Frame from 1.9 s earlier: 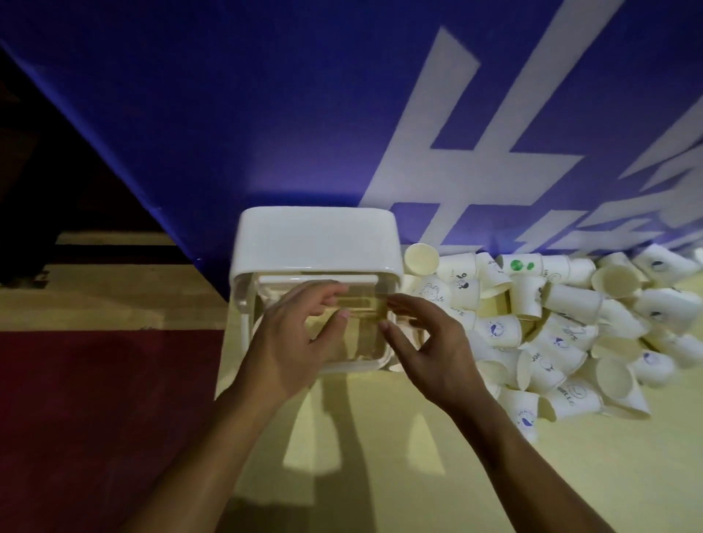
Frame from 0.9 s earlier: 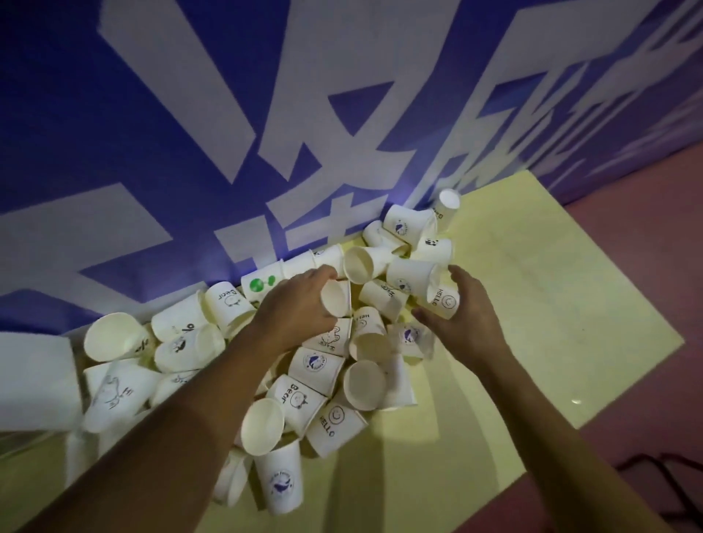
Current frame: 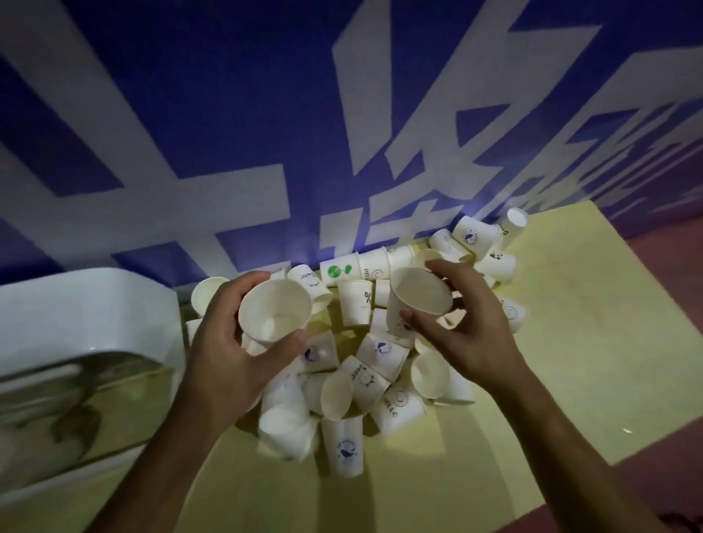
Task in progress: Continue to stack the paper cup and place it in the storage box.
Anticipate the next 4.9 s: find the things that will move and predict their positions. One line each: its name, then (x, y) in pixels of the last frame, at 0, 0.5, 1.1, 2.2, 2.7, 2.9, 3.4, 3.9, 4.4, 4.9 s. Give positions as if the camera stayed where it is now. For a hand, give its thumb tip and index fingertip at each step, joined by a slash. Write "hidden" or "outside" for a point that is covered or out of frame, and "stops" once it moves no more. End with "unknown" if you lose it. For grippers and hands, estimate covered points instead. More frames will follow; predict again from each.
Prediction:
white paper cup: (275, 314) outside outside hidden hidden hidden hidden hidden hidden hidden
white paper cup with small print: (417, 299) (79, 430) outside outside outside outside stops
white paper cup with Hi drawing: (219, 344) (219, 344) (219, 344) (219, 344) (219, 344) (219, 344) (219, 344) (263, 311) (311, 275) (310, 288)
white paper cup with blue logo: (434, 264) (434, 264) (434, 264) (434, 264) (434, 264) (434, 264) (434, 264) (434, 264) (433, 265) (442, 249)
left hand: (307, 339)/(273, 279) outside outside outside outside outside (74, 418)/(89, 374) (252, 344)/(236, 310) (328, 276)/(302, 249) (318, 265)/(304, 263)
right hand: (406, 310)/(425, 269) (40, 476)/(74, 388) outside outside outside outside (198, 395)/(195, 376) (436, 322)/(429, 310) (432, 290)/(438, 243) (426, 251)/(440, 226)

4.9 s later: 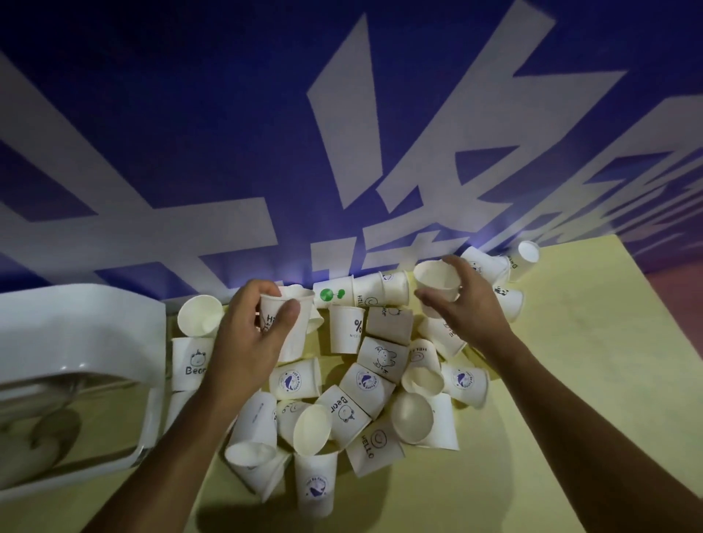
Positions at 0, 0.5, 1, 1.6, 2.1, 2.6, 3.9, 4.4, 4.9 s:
white paper cup with Hi drawing: (283, 326) (65, 426) outside outside outside hidden hidden hidden hidden
white paper cup with blue logo: (437, 286) (253, 368) outside outside outside outside outside stops
left hand: (293, 303)/(282, 297) (86, 415)/(83, 403) outside outside outside outside outside (353, 357)/(346, 315) (367, 335)/(337, 305)
right hand: (418, 288)/(437, 261) (251, 358)/(267, 320) outside outside outside outside (26, 471)/(48, 433) (416, 399)/(402, 390) (488, 327)/(508, 307)

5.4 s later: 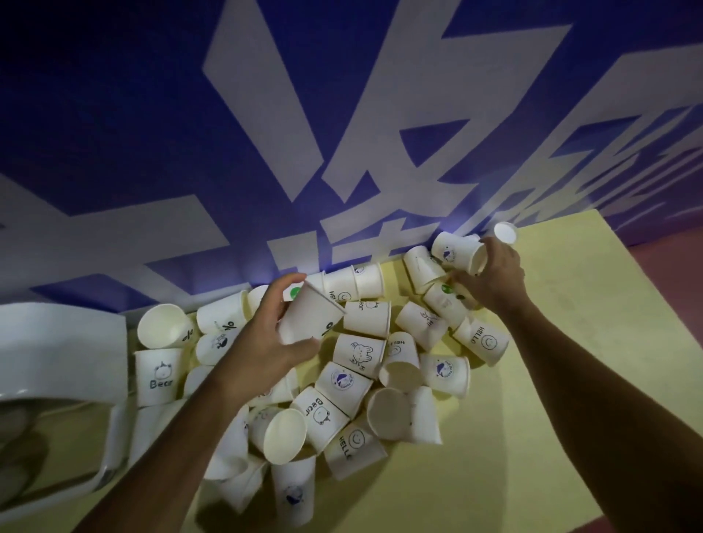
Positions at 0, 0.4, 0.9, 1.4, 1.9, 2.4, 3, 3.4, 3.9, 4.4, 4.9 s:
white paper cup with percent sign: (310, 315) (223, 378) outside outside outside outside hidden hidden hidden hidden hidden
white paper cup with blue logo: (459, 253) (393, 289) outside outside outside outside outside outside outside stops
left hand: (322, 343)/(306, 276) (226, 354)/(201, 336) outside outside outside outside outside outside outside outside (248, 386)/(246, 334)
right hand: (449, 278)/(477, 248) (383, 296)/(410, 265) outside outside outside outside outside outside outside outside (344, 406)/(344, 386)

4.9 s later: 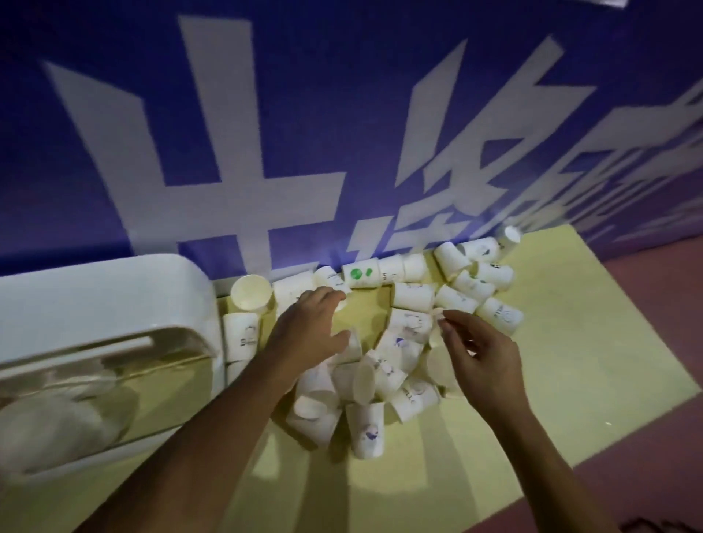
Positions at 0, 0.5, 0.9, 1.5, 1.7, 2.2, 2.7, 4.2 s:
white paper cup with Beer print: (412, 297) (425, 295) (433, 281) (361, 284) (353, 289) (135, 442) (104, 435) hidden
white paper cup with black lettering: (456, 301) (456, 301) (456, 301) (432, 273) (437, 273) (274, 384) (197, 416) (172, 404)
left hand: (354, 327)/(346, 290) (417, 294)/(434, 275) (438, 296)/(435, 257) (387, 289)/(352, 257) (379, 287)/(337, 259) (154, 484)/(105, 421) (116, 467)/(80, 415) (134, 413)/(143, 383)
right hand: (446, 330)/(443, 317) (516, 298)/(511, 288) (467, 270)/(468, 260) (439, 252)/(440, 262) (447, 254)/(447, 258) (244, 416)/(271, 374) (164, 451)/(180, 395) (146, 434)/(172, 381)

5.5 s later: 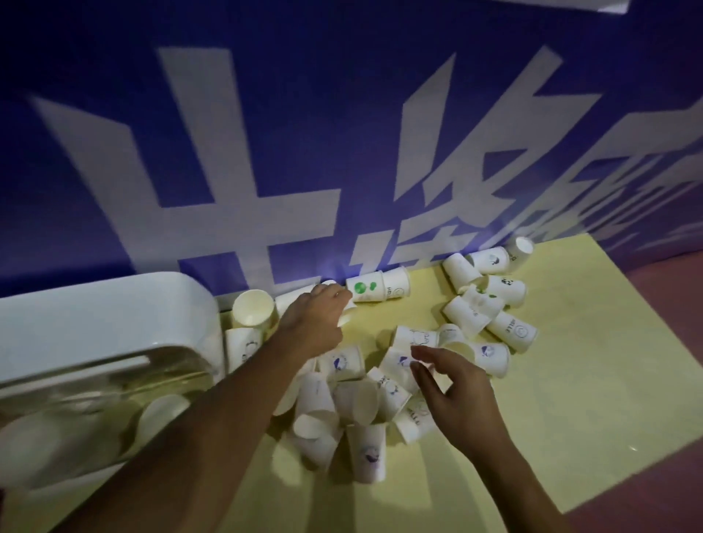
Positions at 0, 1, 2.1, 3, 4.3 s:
white paper cup with Beer print: (338, 297) (365, 306) (151, 436) (194, 412) hidden
white paper cup with HELLO smiley: (395, 282) (400, 284) (181, 425) (169, 424) (113, 443)
left hand: (339, 324)/(351, 291) (398, 319)/(379, 271) (127, 491)/(85, 434) (188, 445)/(152, 395) (199, 443)/(203, 403)
right hand: (415, 367)/(411, 351) (407, 305)/(399, 267) (163, 458)/(198, 381) (154, 457)/(191, 387) (259, 420)/(259, 403)

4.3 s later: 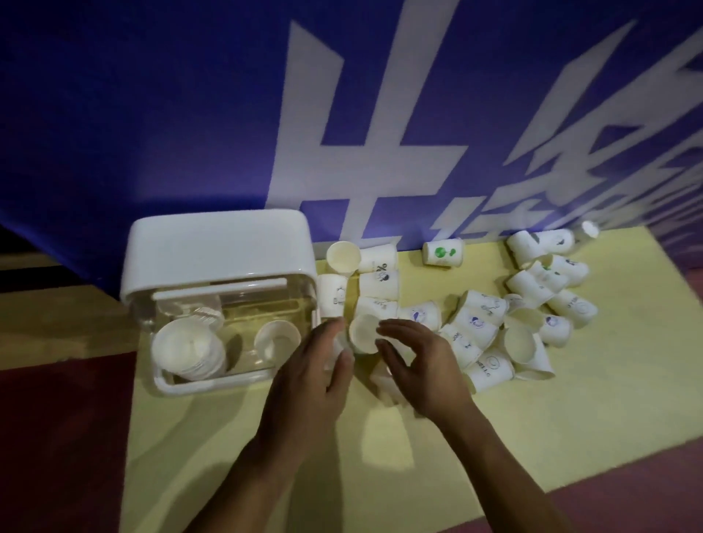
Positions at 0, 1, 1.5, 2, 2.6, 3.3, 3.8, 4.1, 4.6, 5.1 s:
white paper cup with green print: (443, 253) (452, 258) (492, 252) (489, 245) (342, 316) (275, 334) (281, 341) hidden hidden hidden
white paper cup with blue logo: (555, 241) (555, 241) (555, 240) (560, 231) (461, 277) (333, 332) (349, 335) (285, 337) (278, 339) (277, 340)
left hand: (348, 350)/(344, 321) (463, 267)/(460, 238) (515, 255)/(488, 229) (513, 248)/(484, 222) (376, 333)/(335, 286) (295, 353)/(263, 308) (299, 360)/(271, 321) (286, 368)/(254, 322) (251, 345)/(261, 322) (256, 345)/(253, 318)
right hand: (380, 343)/(378, 330) (587, 270)/(587, 267) (560, 228)/(561, 247) (559, 228)/(567, 229) (458, 291)/(468, 250) (314, 361)/(341, 307) (330, 362)/(353, 309) (269, 366)/(291, 311) (259, 363)/(284, 314) (266, 359)/(293, 311)

